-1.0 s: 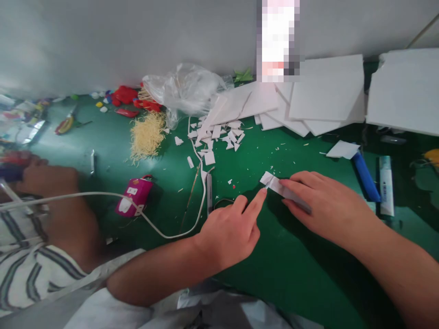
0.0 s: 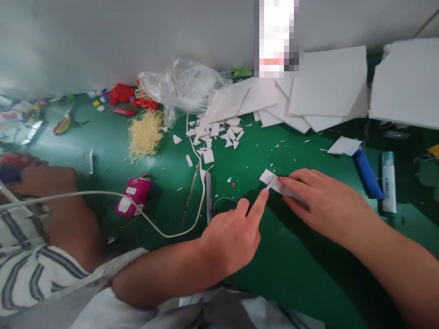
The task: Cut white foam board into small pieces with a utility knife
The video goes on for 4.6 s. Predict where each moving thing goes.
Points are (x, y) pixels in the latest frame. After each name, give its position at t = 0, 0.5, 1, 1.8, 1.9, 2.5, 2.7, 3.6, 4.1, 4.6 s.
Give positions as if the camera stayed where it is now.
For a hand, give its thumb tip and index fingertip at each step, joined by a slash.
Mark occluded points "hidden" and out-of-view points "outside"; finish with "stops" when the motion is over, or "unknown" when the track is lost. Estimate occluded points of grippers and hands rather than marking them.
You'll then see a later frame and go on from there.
yellow utility knife: (257, 205) (257, 204) (259, 201) (260, 203) (260, 204) (256, 209) (253, 211) (247, 237) stops
left hand: (247, 222)/(262, 192) (245, 220)/(261, 191) (249, 217)/(261, 188) (247, 220)/(262, 189) (246, 223)/(261, 190) (243, 225)/(257, 198) (239, 229)/(255, 201) (266, 188)/(256, 191) (265, 189)/(259, 196) (270, 196)/(261, 195)
right hand: (287, 193)/(280, 188) (285, 191)/(279, 186) (286, 190)/(279, 188) (279, 185)/(277, 185) (278, 185)/(277, 186) (279, 184)/(278, 188) (280, 183)/(279, 189) (278, 198)/(270, 189) (280, 198)/(270, 186) (279, 200)/(265, 184)

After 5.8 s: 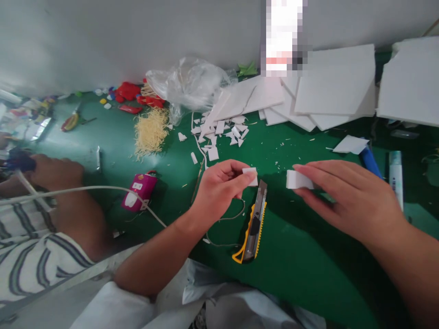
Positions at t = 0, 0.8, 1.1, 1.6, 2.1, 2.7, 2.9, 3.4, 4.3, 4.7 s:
yellow utility knife: (254, 228) (258, 221) (258, 207) (264, 198) stops
white foam strip: (313, 181) (302, 188) (299, 184) (297, 185) (293, 186) stops
small white foam square: (250, 176) (249, 165) stops
left hand: (257, 174)/(252, 176) (265, 224)/(247, 211) (251, 222)/(248, 216) (255, 213)/(263, 183) (255, 212)/(268, 185) (263, 216)/(270, 188) (261, 216)/(269, 188) (260, 215)/(270, 187) (257, 212)/(267, 186) (257, 212)/(271, 182)
right hand: (297, 184)/(292, 173) (299, 189)/(296, 174) (299, 186)/(294, 174) (294, 186)/(292, 181) (293, 187)/(288, 185) stops

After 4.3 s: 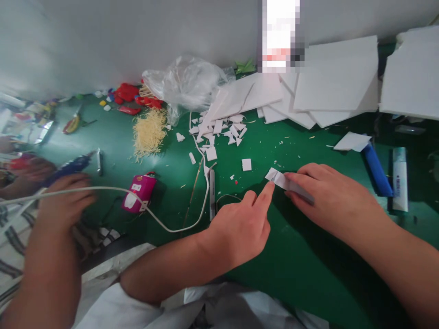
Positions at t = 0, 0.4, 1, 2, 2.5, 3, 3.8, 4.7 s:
yellow utility knife: (263, 198) (263, 197) (264, 197) (262, 215) (254, 226) stops
white foam strip: (290, 186) (289, 185) (288, 183) (292, 176) (285, 186) (283, 189) (297, 176) (307, 174)
small white foam square: hidden hidden hidden hidden hidden hidden (247, 171) (228, 159)
left hand: (256, 213)/(266, 185) (255, 212)/(269, 182) (257, 212)/(270, 181) (263, 220)/(259, 194) (268, 186)/(260, 190) (268, 189)/(272, 185) (249, 175)/(249, 173) (231, 156)/(231, 151)
right hand: (292, 187)/(287, 184) (289, 187)/(287, 182) (283, 181)/(286, 185) (293, 179)/(288, 170) (286, 192)/(273, 181) (284, 195)/(266, 183) (293, 183)/(287, 172) (304, 174)/(299, 165)

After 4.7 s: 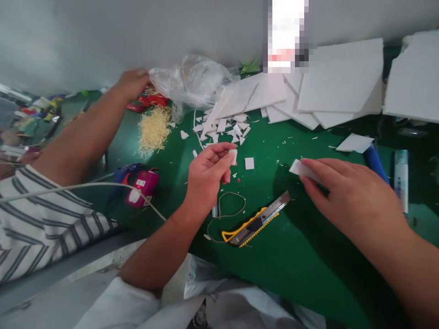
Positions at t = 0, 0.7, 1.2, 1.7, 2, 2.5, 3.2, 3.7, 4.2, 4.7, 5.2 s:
yellow utility knife: (257, 222) (257, 222) (257, 222) (267, 217) (255, 192) (259, 196) (242, 172) (247, 194) (178, 176) (242, 172) (253, 178)
white foam strip: (309, 173) (311, 170) (307, 172) (310, 173) (313, 172) (315, 173) (255, 157) (255, 157) (255, 157) hidden hidden
small white foam square: (233, 156) (253, 182) (250, 176) (236, 144) (236, 144) (236, 144) (236, 144) (236, 144) (236, 144) (236, 144) hidden
large white foam board sheet: (418, 77) (418, 77) (418, 77) (418, 77) (418, 77) (418, 77) (418, 77) (418, 77) outside (250, 189) (258, 175)
left hand: (235, 154)/(235, 149) (245, 173)/(245, 174) (247, 183)/(248, 172) (272, 230)/(254, 219) (257, 199)/(247, 198) (264, 203)/(249, 202) (248, 179)/(247, 174) (262, 175)/(251, 179) (189, 166)/(204, 170) (250, 177)/(253, 174) (251, 190)/(260, 161)
right hand: (306, 174)/(301, 165) (308, 173)/(301, 163) (305, 174)/(297, 163) (305, 174)/(295, 166) (309, 173)/(301, 162) (324, 178)/(317, 166) (309, 162)/(310, 140) outside/(432, 96) (413, 135)/(424, 125) (302, 179)/(311, 175) (290, 193)/(302, 156)

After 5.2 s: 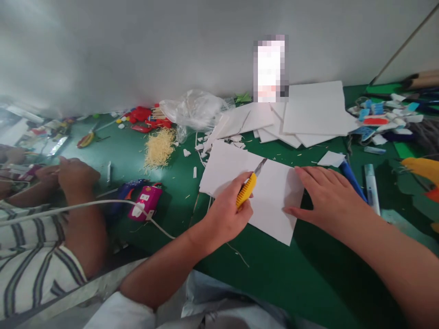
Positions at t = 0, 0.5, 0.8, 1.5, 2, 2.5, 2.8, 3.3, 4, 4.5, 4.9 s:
yellow utility knife: (247, 189) (272, 203) (278, 199) (285, 198) (285, 197) (286, 197) (288, 197) (291, 195) (290, 195) (285, 204) (279, 213)
left hand: (247, 200)/(253, 175) (273, 212)/(282, 185) (278, 213)/(289, 185) (284, 214)/(292, 185) (280, 212)/(291, 184) (279, 212)/(288, 181) (281, 211)/(290, 181) (282, 212)/(291, 184) (286, 211)/(294, 185) (279, 221)/(288, 194) (273, 234)/(281, 205)
right hand: (282, 203)/(291, 170) (291, 202)/(305, 174) (289, 206)/(307, 177) (285, 207)/(307, 181) (285, 205)/(308, 181) (286, 205)/(304, 177) (287, 206)/(302, 179) (289, 208)/(303, 180) (291, 203)/(303, 182) stops

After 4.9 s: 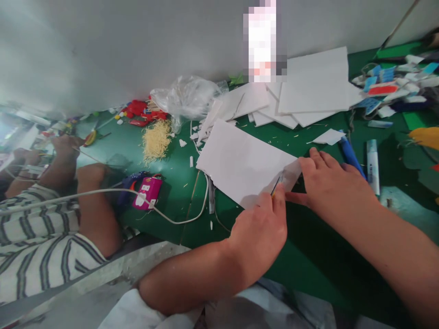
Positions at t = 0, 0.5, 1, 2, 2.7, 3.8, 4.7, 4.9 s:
yellow utility knife: (272, 196) (259, 217) (245, 234) (223, 234) (222, 231) stops
large white foam board sheet: (248, 164) (248, 164) (248, 164) (248, 164) (238, 115) (272, 127) (265, 130) (264, 130)
left hand: (266, 216)/(276, 188) (252, 228)/(266, 202) (228, 256)/(248, 225) (207, 244)/(234, 233) (219, 157)/(224, 153) (236, 148)/(237, 149) (229, 145)/(228, 148) (229, 145)/(227, 148)
right hand: (278, 185)/(297, 166) (276, 188)/(298, 165) (275, 188)/(298, 165) (281, 173)/(299, 153) (312, 139)/(330, 131) (304, 143)/(279, 152) (284, 187)/(274, 188) (285, 185)/(275, 184)

